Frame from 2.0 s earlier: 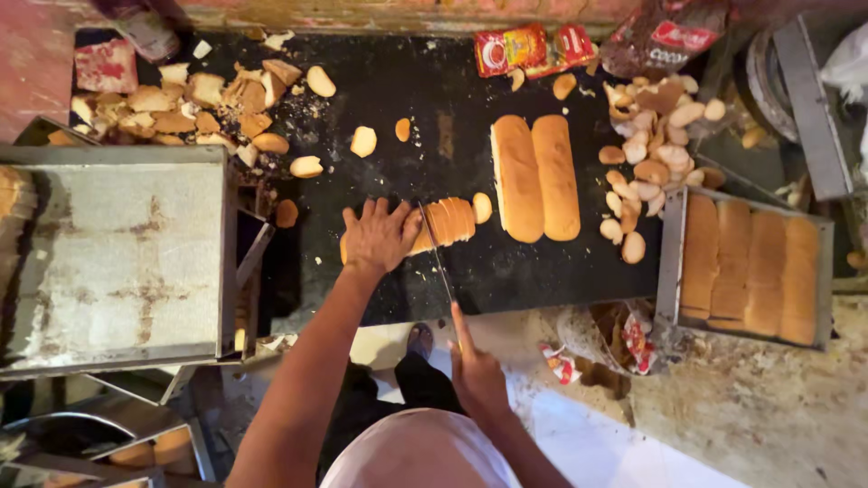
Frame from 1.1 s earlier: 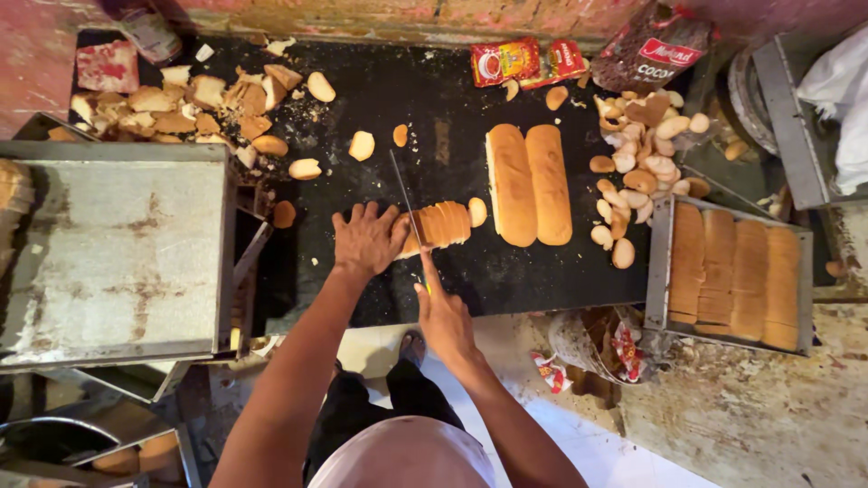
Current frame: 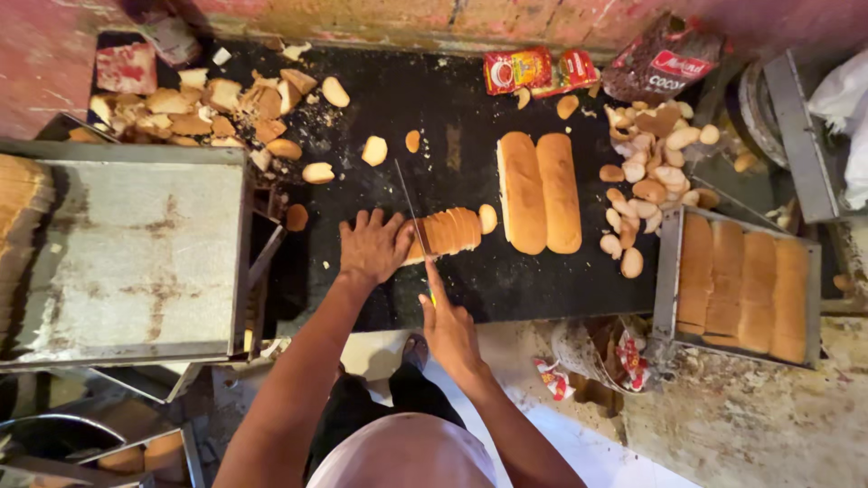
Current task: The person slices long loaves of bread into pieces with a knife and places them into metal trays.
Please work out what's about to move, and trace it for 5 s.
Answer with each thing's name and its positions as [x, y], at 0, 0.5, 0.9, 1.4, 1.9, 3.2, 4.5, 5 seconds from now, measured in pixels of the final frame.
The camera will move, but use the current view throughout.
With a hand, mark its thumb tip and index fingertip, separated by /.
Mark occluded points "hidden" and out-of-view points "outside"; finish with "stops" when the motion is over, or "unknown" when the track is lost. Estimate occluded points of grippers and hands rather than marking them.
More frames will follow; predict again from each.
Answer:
long knife with yellow and blue handle: [420, 233] [421, 243] [430, 278] [415, 238] [427, 285] [427, 304] [400, 243] [401, 252]
left hand: [410, 232]/[400, 217] [409, 232]/[399, 220] [409, 232]/[397, 218] [404, 235]/[394, 226] [404, 232]/[394, 220] [399, 235]/[392, 225] [396, 244]/[386, 233] [389, 246]/[374, 231]
right hand: [422, 299]/[434, 258] [422, 308]/[435, 270] [434, 343]/[444, 304] [420, 310]/[431, 270] [429, 351]/[440, 310] [429, 372]/[440, 332] [407, 311]/[416, 269] [406, 321]/[414, 281]

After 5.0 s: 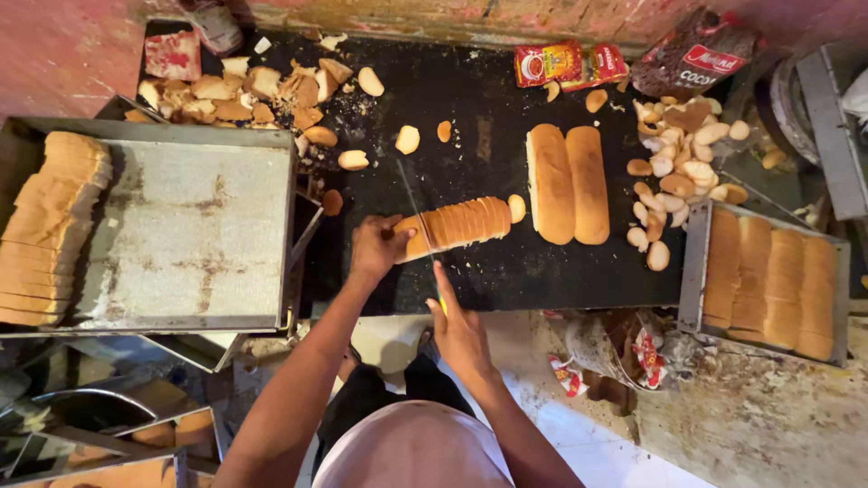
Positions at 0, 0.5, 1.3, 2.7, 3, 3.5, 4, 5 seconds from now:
long knife with yellow and blue handle: [427, 237] [433, 268] [415, 234] [412, 240] [414, 248] [425, 291] [404, 241] [419, 297]
left hand: [412, 233]/[398, 218] [411, 235]/[398, 218] [405, 236]/[395, 221] [398, 237]/[393, 226] [399, 238]/[395, 225] [401, 239]/[392, 222] [391, 238]/[391, 229] [391, 240]/[390, 228]
right hand: [430, 304]/[440, 265] [440, 337]/[449, 298] [417, 303]/[428, 262] [412, 305]/[420, 264] [416, 318]/[426, 277] [423, 348]/[433, 309] [396, 305]/[407, 262] [415, 355]/[428, 313]

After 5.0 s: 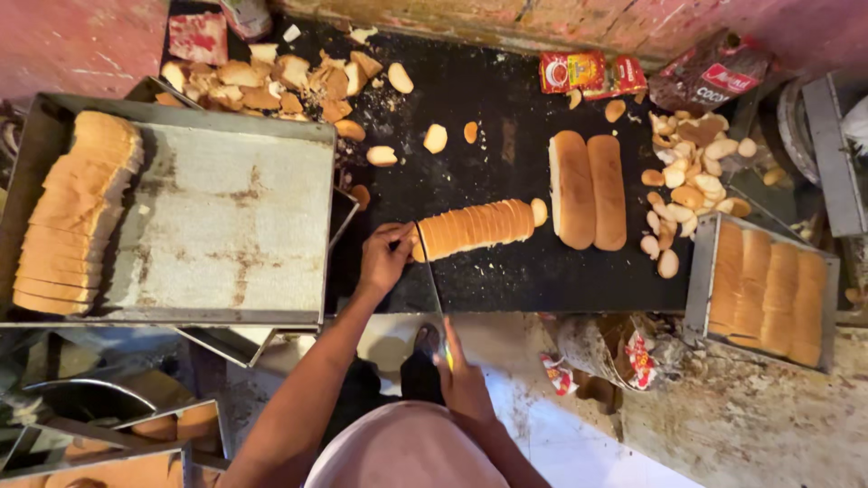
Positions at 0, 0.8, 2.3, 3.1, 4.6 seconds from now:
long knife with yellow and blue handle: [437, 296] [425, 243] [487, 114] stops
long golden bread loaf: [471, 228] [473, 228] [474, 234] [121, 231] [182, 248]
long golden bread loaf: [571, 190] [571, 190] [571, 190] [571, 190] [596, 207]
left hand: [414, 238]/[413, 226] [413, 244]/[415, 231] [449, 265]/[443, 217] [146, 306]/[50, 290] [546, 298]/[535, 271]
right hand: [437, 353]/[451, 312] [415, 309]/[434, 270] [496, 255]/[493, 210] [169, 219]/[81, 173] [580, 240]/[626, 208]

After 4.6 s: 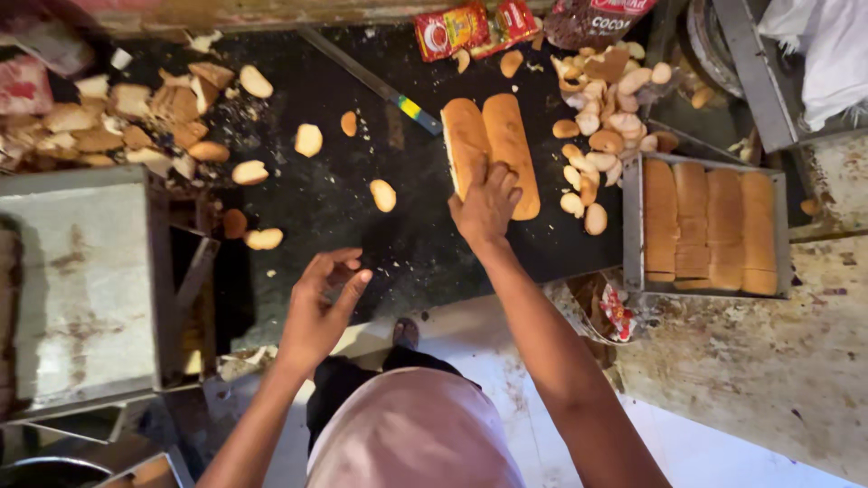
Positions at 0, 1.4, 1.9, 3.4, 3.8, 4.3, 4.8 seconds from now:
long knife with yellow and blue handle: [373, 81] [401, 95] [455, 231] [432, 241] [407, 215] [413, 223] [424, 242]
long golden bread loaf: [468, 156] [310, 265] [349, 241] stops
left hand: [369, 274]/[359, 247] [311, 306]/[273, 246] [394, 249]/[372, 198] [408, 218]/[389, 193] [404, 218]/[386, 197] stops
right hand: [452, 195]/[488, 151] [419, 149]/[428, 132] [449, 290]/[470, 253] [447, 303]/[455, 268] [428, 276]/[431, 241] [434, 286]/[437, 250] [444, 307]/[449, 272]

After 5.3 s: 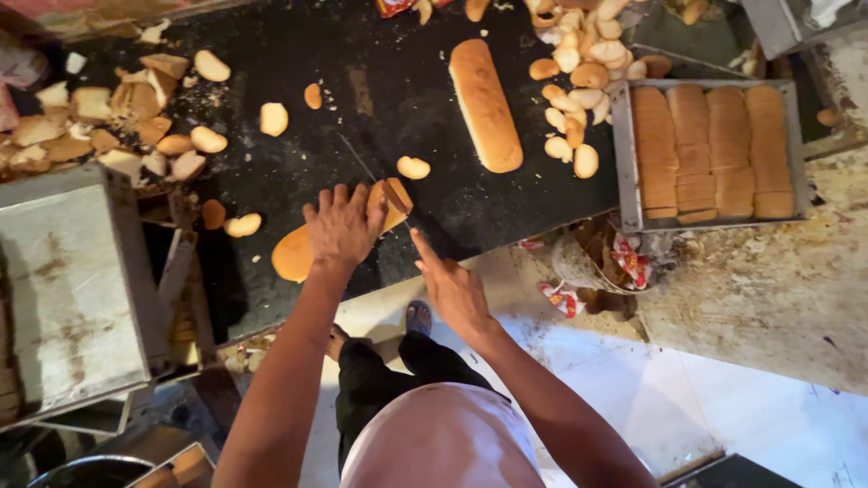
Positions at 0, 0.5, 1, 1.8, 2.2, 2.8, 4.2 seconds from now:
long knife with yellow and blue handle: [396, 206] hidden hidden [378, 214] [379, 217] [386, 234] [395, 264]
long golden bread loaf: [342, 230] [340, 230] [382, 213] [334, 233] stops
left hand: [380, 202]/[363, 191] [383, 204]/[359, 206] [404, 215]/[382, 214] [365, 209]/[347, 198] [363, 209]/[345, 197] [360, 213]/[343, 198] [356, 221]/[341, 207]
right hand: [421, 268]/[418, 231] [435, 290]/[431, 254] [442, 277]/[434, 245] [401, 279]/[400, 238] [403, 278]/[400, 240] [409, 296]/[406, 256] [414, 317]/[411, 279]

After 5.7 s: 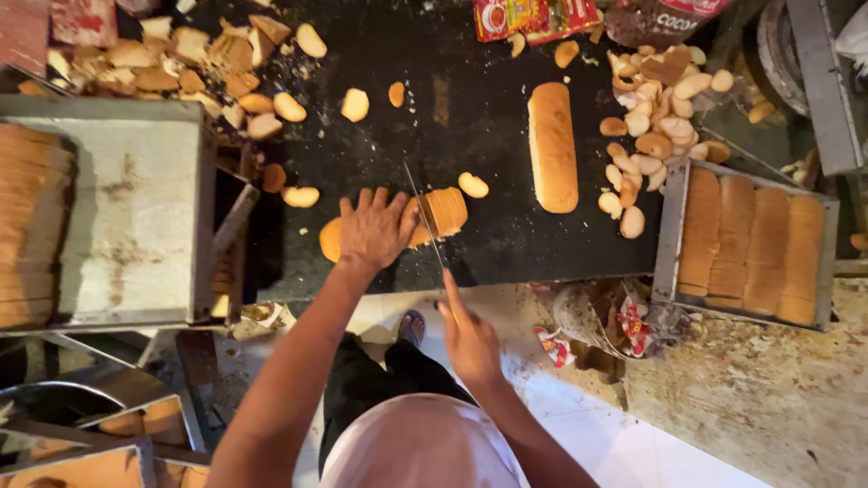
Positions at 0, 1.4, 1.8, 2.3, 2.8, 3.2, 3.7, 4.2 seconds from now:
long knife with yellow and blue handle: [438, 247] [452, 225] [450, 222] [461, 260] [455, 262] [454, 273] [442, 216] [455, 270]
long golden bread loaf: [393, 225] [414, 213] stops
left hand: [414, 211]/[401, 199] [431, 200]/[417, 190] stops
right hand: [444, 314]/[452, 274] [453, 284]/[465, 247] [451, 282]/[462, 245] [465, 317]/[474, 279] [456, 307]/[465, 270] [457, 325]/[465, 292] [442, 279]/[454, 241] [456, 329]/[467, 291]

